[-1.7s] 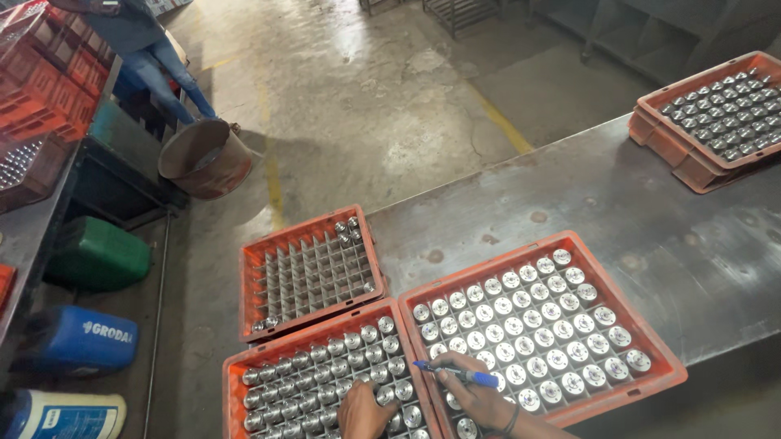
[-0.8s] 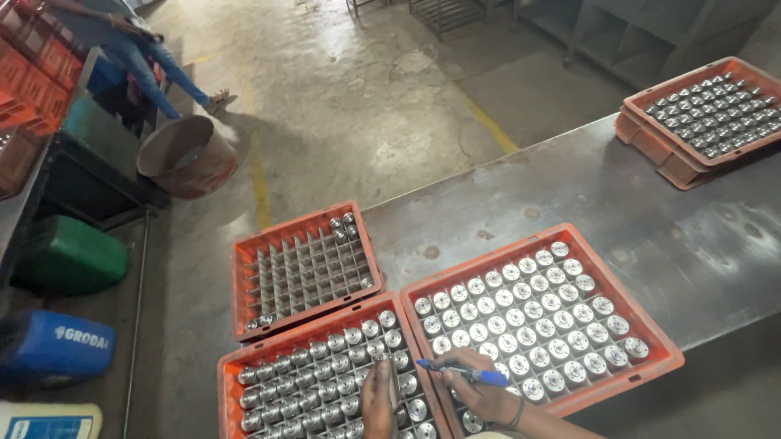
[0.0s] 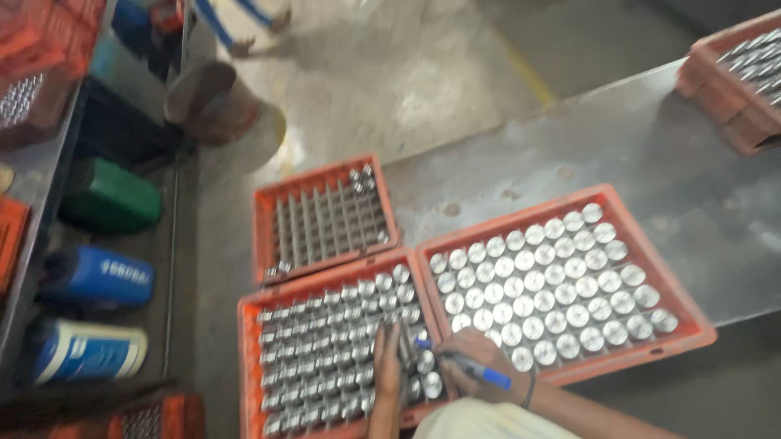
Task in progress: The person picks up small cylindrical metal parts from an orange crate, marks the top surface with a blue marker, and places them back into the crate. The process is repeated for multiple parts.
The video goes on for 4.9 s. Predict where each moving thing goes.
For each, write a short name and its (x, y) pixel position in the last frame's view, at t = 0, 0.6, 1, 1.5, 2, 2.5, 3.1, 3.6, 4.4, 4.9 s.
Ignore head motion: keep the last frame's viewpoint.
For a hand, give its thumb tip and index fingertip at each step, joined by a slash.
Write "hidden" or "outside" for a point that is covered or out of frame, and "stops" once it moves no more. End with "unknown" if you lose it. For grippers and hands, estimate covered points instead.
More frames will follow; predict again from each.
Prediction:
blue marker: (466, 365) (467, 383) (479, 362) (485, 353) (463, 365) (466, 389) (479, 361) (449, 386) (478, 353) (480, 351)
cylindrical metal part: (404, 346) (402, 352) (385, 352) hidden hidden hidden (397, 353) stops
cylindrical metal part: (416, 336) (416, 336) (416, 336) (421, 339) (402, 339) (406, 349) (416, 342) stops
cylindrical metal part: (392, 320) (392, 320) (392, 320) (392, 320) hidden hidden (391, 326) (399, 346) (396, 329) hidden
left hand: (393, 322)/(399, 313) (395, 331)/(396, 324) (398, 353)/(380, 335) (433, 350)/(410, 335) (390, 320)/(407, 319) (394, 326)/(403, 329) (400, 337)/(377, 325) (383, 328)/(402, 325) (416, 340)/(391, 314) (409, 337)/(395, 321)
right hand: (447, 364)/(439, 353) (445, 377)/(438, 370) (453, 360)/(447, 351) (461, 349)/(453, 338) (441, 367)/(434, 354) (442, 383)/(435, 375) (454, 358)/(449, 348) (427, 368)/(422, 362) (452, 346)/(450, 337) (454, 345)/(450, 335)

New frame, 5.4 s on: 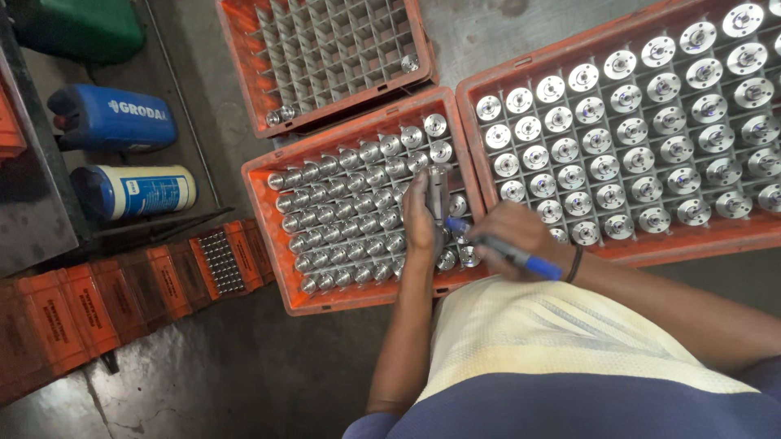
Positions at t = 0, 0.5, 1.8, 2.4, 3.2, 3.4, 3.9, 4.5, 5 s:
blue marker: (504, 249) (516, 236) (497, 254) (513, 237) (494, 254) (491, 255) (497, 250) (510, 230) (485, 248)
cylindrical metal part: (438, 195) (431, 188) hidden (438, 173) stops
cylindrical metal part: (417, 160) (417, 160) (434, 192) (411, 171) hidden hidden hidden hidden hidden
cylindrical metal part: (441, 151) (441, 151) (441, 151) (441, 151) (430, 171) (441, 179) (440, 184) (438, 145) (438, 145)
cylindrical metal part: (412, 137) (412, 137) (412, 137) (412, 137) (412, 137) (412, 137) (412, 137) (402, 132) (433, 182)
left hand: (420, 177)/(436, 171) (448, 191)/(434, 172) (416, 175)/(443, 168) (421, 181)/(402, 159) (408, 145)/(443, 141) (411, 159)/(451, 160) (430, 155)/(449, 157) (415, 136)/(393, 126) (412, 155)/(441, 155)
right hand: (477, 240)/(470, 231) (486, 231)/(483, 221) (465, 246)/(459, 236) (484, 227)/(480, 214) (475, 241)/(469, 232) (471, 237)/(467, 228) (472, 240)/(469, 229) (485, 223)/(483, 210) (466, 233)/(462, 221)

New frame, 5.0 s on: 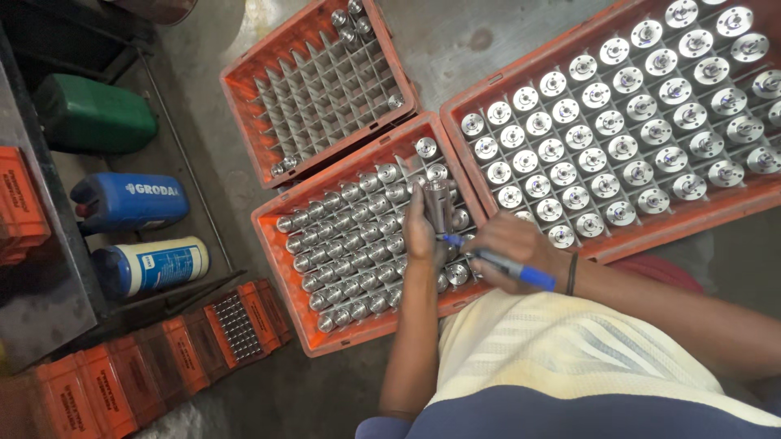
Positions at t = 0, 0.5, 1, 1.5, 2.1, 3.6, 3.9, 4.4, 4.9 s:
blue marker: (500, 261) (504, 252) (514, 238) (505, 229) (507, 245) (509, 296) (526, 280) (550, 268) (559, 265)
cylindrical metal part: (438, 207) (431, 203) (419, 183) (405, 160) stops
cylindrical metal part: (426, 148) (426, 148) (426, 146) (441, 192) (437, 192) (425, 145) stops
cylindrical metal part: (441, 237) (441, 237) (441, 237) hidden hidden (448, 240) (451, 249) (450, 251) hidden
cylindrical metal part: (470, 243) (470, 243) (470, 243) (470, 243) (470, 243) (470, 243) (470, 243) (470, 243) (433, 241)
left hand: (413, 186)/(442, 182) (424, 179)/(430, 175) (437, 154)/(413, 144) (421, 173)/(444, 165) (430, 172)/(441, 170) (420, 215)/(453, 210) (443, 224)/(448, 212) (468, 258)/(450, 231) (453, 238)/(443, 217)
right hand: (479, 249)/(472, 237) (477, 251)/(470, 239) (488, 234)/(481, 221) (479, 235)/(472, 223) (477, 244)/(472, 233) (488, 286)/(483, 275) (495, 286)/(490, 274) (516, 261)/(514, 247) (523, 261)/(521, 247)

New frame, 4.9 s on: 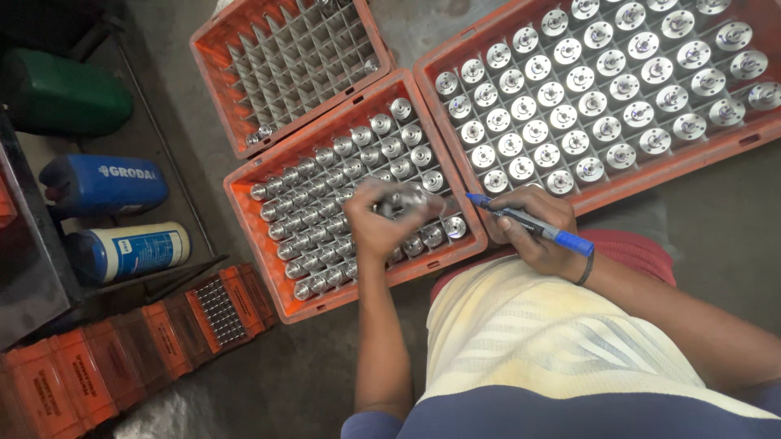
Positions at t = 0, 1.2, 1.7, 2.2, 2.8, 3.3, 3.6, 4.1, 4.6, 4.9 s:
blue marker: (532, 223) (522, 229) (497, 260) (494, 257) (528, 221) (535, 208) (553, 202) (543, 209) (502, 234) (496, 253)
cylindrical metal part: (409, 202) (442, 202) stops
cylindrical metal part: hidden hidden (407, 206) (425, 217) (405, 234) (296, 94) (288, 49) stops
cylindrical metal part: (454, 227) (454, 227) (454, 227) (454, 227) (454, 227) (454, 227) (454, 227) (454, 226) (429, 206) (430, 214)
left hand: (429, 201)/(420, 181) (432, 223)/(419, 206) (395, 198)/(416, 187) (422, 195)/(421, 186) (384, 211)/(416, 210) (224, 126)/(259, 66) (344, 142)/(350, 131) (462, 239)/(439, 232) (406, 185)/(428, 181) (421, 190)/(427, 185)
right hand: (498, 221)/(496, 207) (490, 224)/(488, 212) (471, 251)/(466, 240) (469, 253)/(462, 242) (499, 214)/(494, 204) (501, 200)/(498, 188) (522, 191)/(516, 182) (513, 202)/(509, 191) (473, 240)/(468, 232) (475, 246)/(466, 236)

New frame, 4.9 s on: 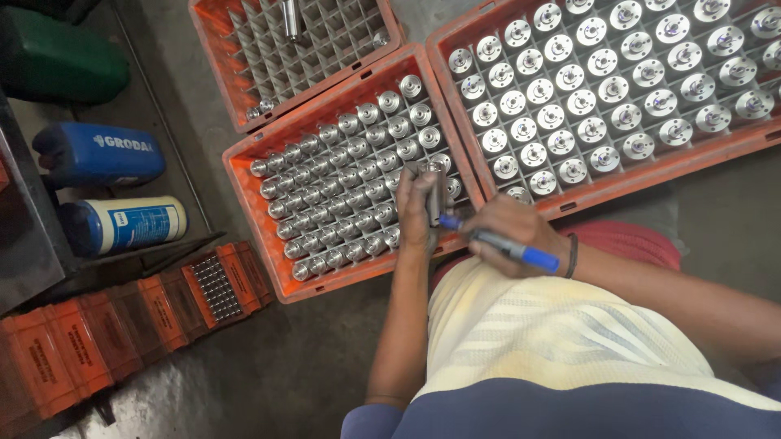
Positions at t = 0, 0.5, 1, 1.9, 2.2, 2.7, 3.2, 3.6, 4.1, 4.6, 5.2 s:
blue marker: (500, 241) (531, 220) (547, 235) (689, 154) (685, 167) (666, 156) (611, 162) (396, 309) outside (511, 286) (703, 293)
cylindrical metal part: (433, 199) (438, 222) (436, 218) (427, 218) stops
left hand: (425, 174)/(432, 169) (427, 220)/(428, 209) (432, 222)/(428, 214) (489, 290)/(487, 302) (580, 336)/(575, 344) (577, 378)/(568, 379) (518, 372)/(505, 363) (549, 377)/(530, 365) (581, 385)/(553, 369) (567, 373)/(538, 333) (510, 174)/(496, 162)
right hand: (479, 234)/(471, 223) (501, 213)/(497, 201) (522, 222)/(520, 210) (657, 153)/(651, 131) (660, 170)/(650, 156) (640, 160)/(633, 151) (580, 167)/(578, 160) (415, 317)/(390, 323) outside (506, 309)/(483, 296) outside

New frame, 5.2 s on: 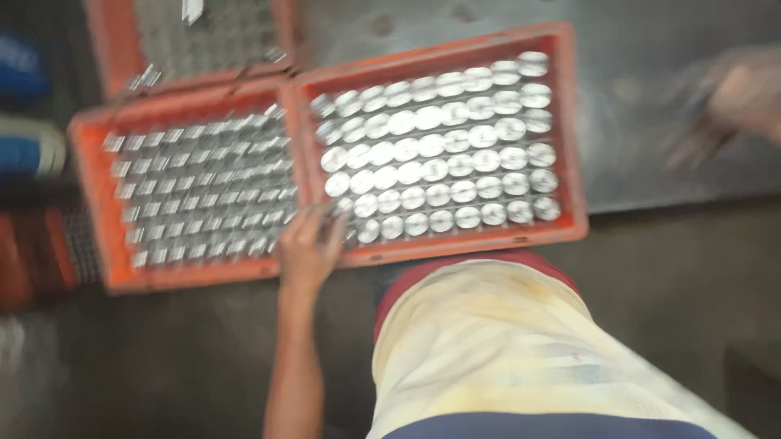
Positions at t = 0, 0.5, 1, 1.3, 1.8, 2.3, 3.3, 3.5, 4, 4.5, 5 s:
blue marker: (477, 345) (574, 361) (565, 291) (556, 226) (436, 265) (436, 280) (437, 245) (442, 248) (453, 239) (461, 232) (433, 253)
cylindrical metal part: hidden hidden (339, 206) (334, 208) (369, 217) (364, 221) (337, 202) (337, 202) hidden hidden hidden
cylindrical metal part: (348, 231) (348, 231) (348, 231) (348, 231) hidden hidden (372, 203) (374, 204) (357, 203) (343, 229) hidden
cylindrical metal part: (368, 198) (368, 198) (368, 198) (368, 198) hidden hidden hidden hidden hidden (346, 178) (373, 195)
left hand: (344, 216)/(333, 203) (313, 214)/(308, 208) (337, 213)/(322, 202) (345, 217)/(327, 193) (349, 200)/(374, 192) (361, 203)/(372, 193) (351, 183)/(375, 175) (357, 183)/(374, 177) (365, 206)/(348, 189) (355, 184)/(337, 164) (353, 172)/(378, 169)
right hand: (654, 180)/(629, 174) (589, 336)/(599, 342) (618, 205)/(638, 197) (526, 203)/(541, 195) (413, 255)/(407, 240) (413, 275)/(405, 260) (411, 239)/(408, 222) (415, 243)/(409, 225) (426, 231)/(421, 215) (435, 225)/(430, 209) (406, 248)/(398, 237)

